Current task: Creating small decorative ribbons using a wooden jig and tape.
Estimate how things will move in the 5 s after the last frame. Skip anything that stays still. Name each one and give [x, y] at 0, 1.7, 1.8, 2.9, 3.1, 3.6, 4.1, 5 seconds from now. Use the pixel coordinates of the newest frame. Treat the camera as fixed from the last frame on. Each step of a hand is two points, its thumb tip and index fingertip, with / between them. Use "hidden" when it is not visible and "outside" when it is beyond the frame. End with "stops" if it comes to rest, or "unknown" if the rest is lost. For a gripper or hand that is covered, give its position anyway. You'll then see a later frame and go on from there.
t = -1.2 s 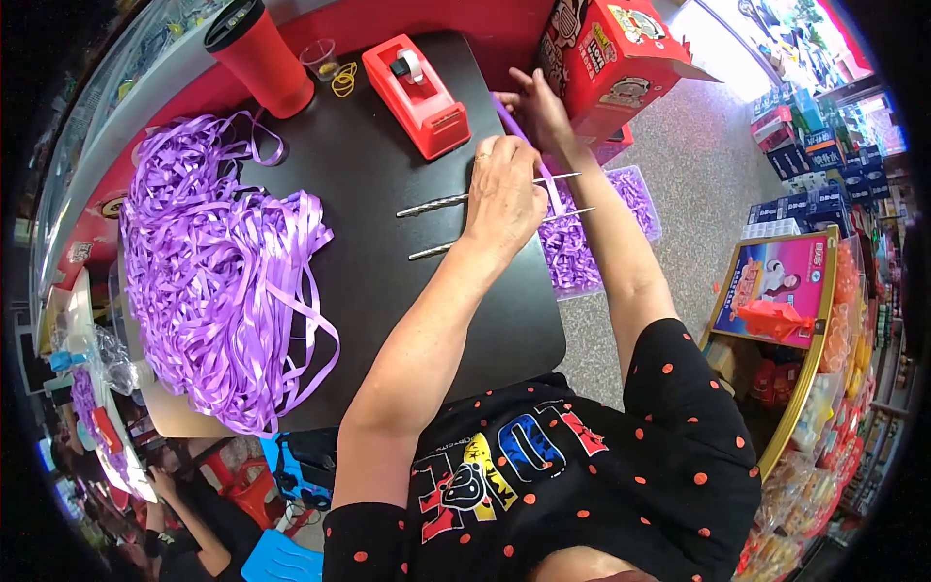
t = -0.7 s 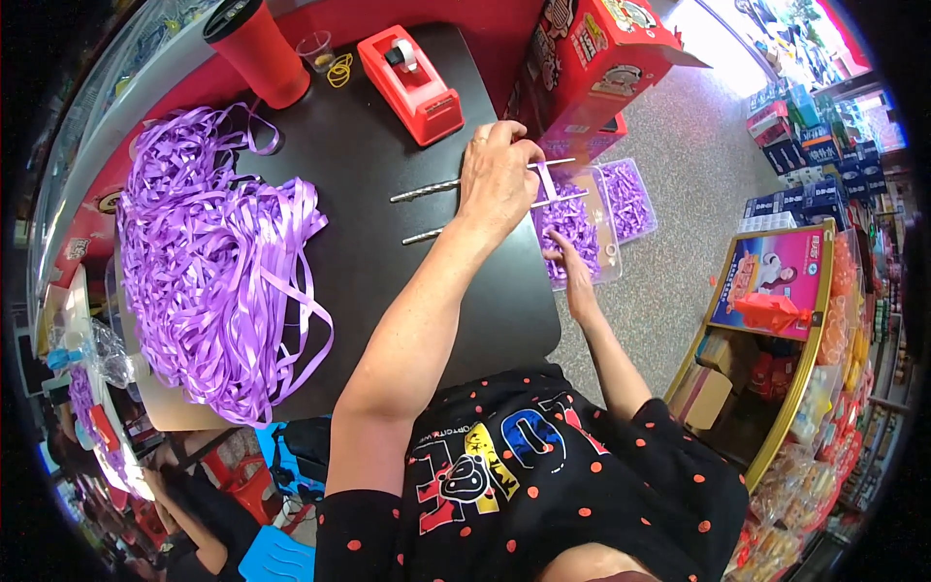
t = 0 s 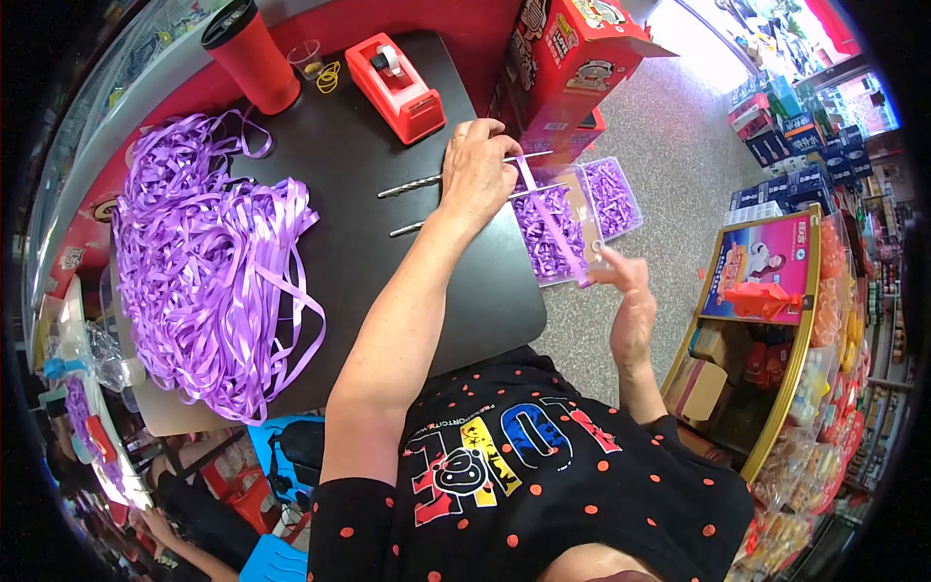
purple satin ribbon: [547, 218] [528, 160] [524, 165] [528, 166] [549, 164] [537, 168] stops
piece of clear tape: hidden hidden hidden hidden hidden [421, 71] [424, 72] [437, 103]
left hand: [503, 166]/[515, 153] [538, 179]/[546, 172] [549, 194]/[554, 191] [526, 182]/[545, 181] [549, 183]/[570, 185] [536, 187]/[566, 181] stops
right hand: [634, 294]/[607, 244] [580, 184]/[555, 192] [579, 183]/[556, 190] [691, 152]/[679, 142] [721, 141]/[707, 131] [430, 66]/[434, 72] [428, 58]/[432, 65] [439, 101]/[449, 106]

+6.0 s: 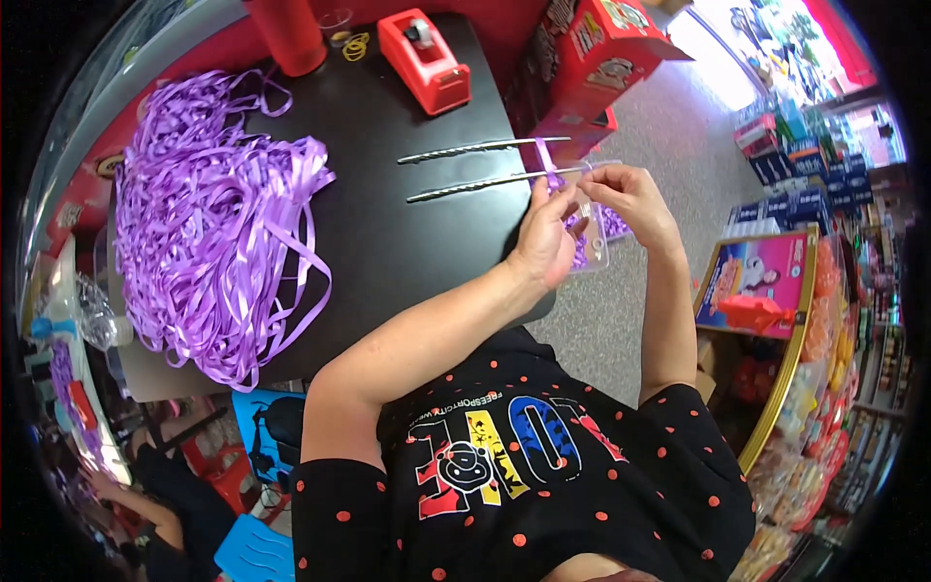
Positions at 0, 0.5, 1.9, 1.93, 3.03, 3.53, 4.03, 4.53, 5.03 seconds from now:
piece of clear tape: [580, 180] [581, 201] [546, 165] [545, 166] hidden hidden hidden hidden hidden
left hand: [570, 184]/[565, 171] [577, 201]/[552, 169] [583, 207]/[558, 167] [583, 207]/[559, 167] [579, 213]/[557, 179] stops
right hand: [586, 185]/[583, 186] [585, 209]/[581, 207] [548, 159]/[557, 160] [548, 158]/[558, 160] [535, 169]/[519, 171] [547, 162]/[540, 165] [555, 158]/[559, 164] [568, 154]/[557, 164] [562, 160]/[557, 164]

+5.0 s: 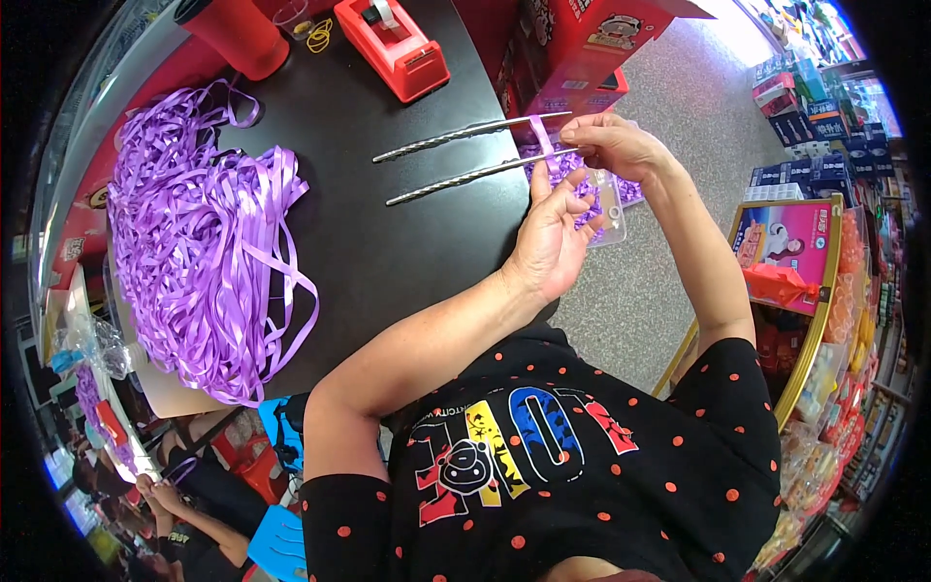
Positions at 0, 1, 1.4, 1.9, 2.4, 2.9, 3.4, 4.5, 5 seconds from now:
purple satin ribbon: [544, 140] [545, 141] [537, 132] [531, 134] [574, 124] hidden hidden hidden hidden
purple satin ribbon: hidden hidden hidden hidden hidden hidden hidden [399, 355] [477, 358]
left hand: [582, 203]/[559, 153] [581, 203]/[561, 156] [580, 201]/[564, 148] [573, 193]/[558, 149] [485, 223]/[501, 175] [286, 252]/[278, 239] [265, 237]/[257, 237] [473, 411]/[470, 405] [355, 344]/[348, 318]
right hand: [564, 133]/[559, 138] [578, 147]/[580, 142] [574, 153]/[541, 136] [561, 101]/[553, 79] [562, 109]/[568, 116] [601, 152]/[593, 154] [553, 323]/[553, 330] [560, 364]/[538, 378] [592, 425]/[579, 415]

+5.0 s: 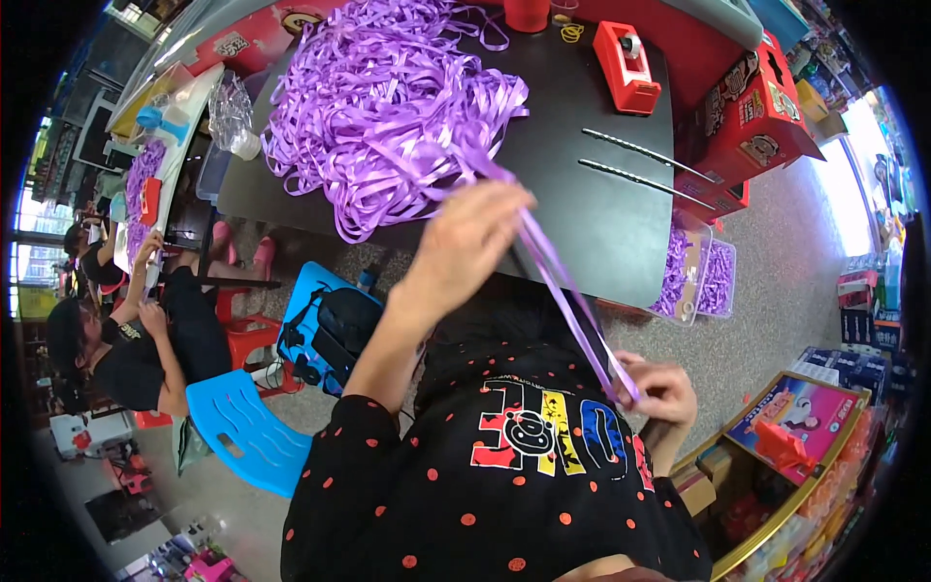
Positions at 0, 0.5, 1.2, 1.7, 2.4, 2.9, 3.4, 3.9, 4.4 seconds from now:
purple satin ribbon: [575, 308] [642, 390] [734, 267] [740, 224] [680, 172] [676, 178] [670, 185] [657, 200] [649, 212]
looped purple satin ribbon: [495, 178] [524, 153] stops
left hand: [514, 223]/[523, 200] [455, 163]/[455, 142] [725, 195]/[733, 191] [740, 210]/[733, 216] [687, 151]/[684, 141] [682, 167]/[676, 161] stops
right hand: [638, 411]/[628, 401] [735, 456]/[735, 448] [745, 259]/[735, 256] [748, 238]/[734, 235] [680, 184]/[670, 181] [681, 183]/[670, 181] [668, 186]/[665, 174] [639, 243]/[642, 240] [619, 266]/[623, 262]

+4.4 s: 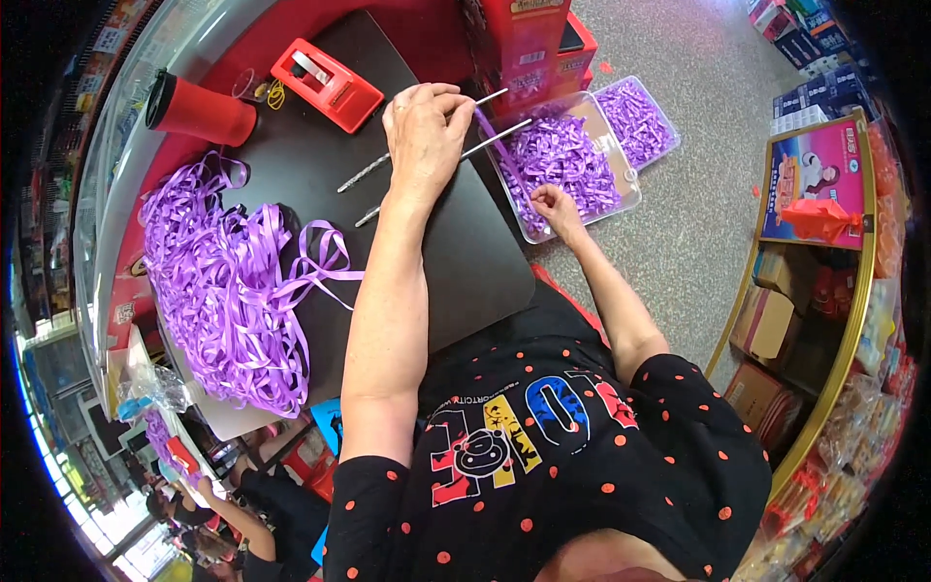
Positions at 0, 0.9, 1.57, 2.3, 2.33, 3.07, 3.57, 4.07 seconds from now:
purple satin ribbon: [502, 150] [499, 156] [505, 172] [519, 187] [520, 189] [508, 145] [465, 73] [507, 122]
right hand: [530, 205]/[530, 198] [531, 207]/[531, 203] [546, 244]/[546, 236] [568, 301]/[569, 284] [572, 303]/[573, 285] [689, 225]/[645, 75] outside [482, 71]/[469, 73]

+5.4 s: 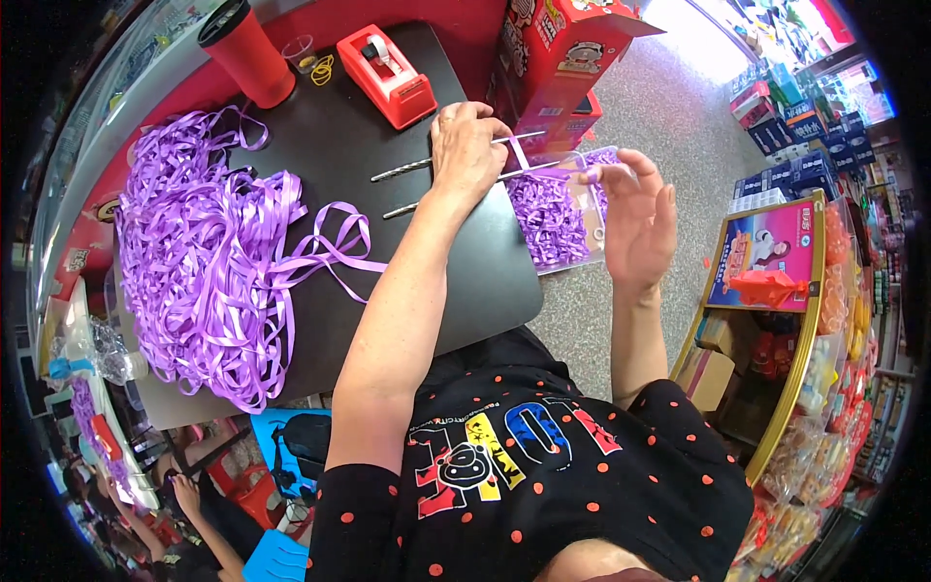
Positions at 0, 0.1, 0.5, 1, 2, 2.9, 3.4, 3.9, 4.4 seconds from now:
purple satin ribbon: [529, 166] [530, 165] [523, 141] [520, 151] stops
piece of clear tape: hidden hidden hidden hidden hidden hidden [404, 58] [413, 75] [430, 85]
left hand: [496, 146]/[504, 134] [498, 147]/[505, 135] [495, 145]/[502, 127] [463, 117]/[467, 87] [533, 157]/[559, 186] [513, 160]/[544, 156] [522, 156]/[551, 160] [521, 154]/[555, 152] [520, 154]/[561, 148]
right hand: [672, 184]/[616, 150] [673, 182]/[612, 146] [613, 72]/[558, 50] [533, 92]/[504, 93] [565, 145]/[545, 145] [476, 50]/[466, 46] [405, 58]/[423, 63] [420, 68]/[436, 78] [432, 84]/[443, 93]

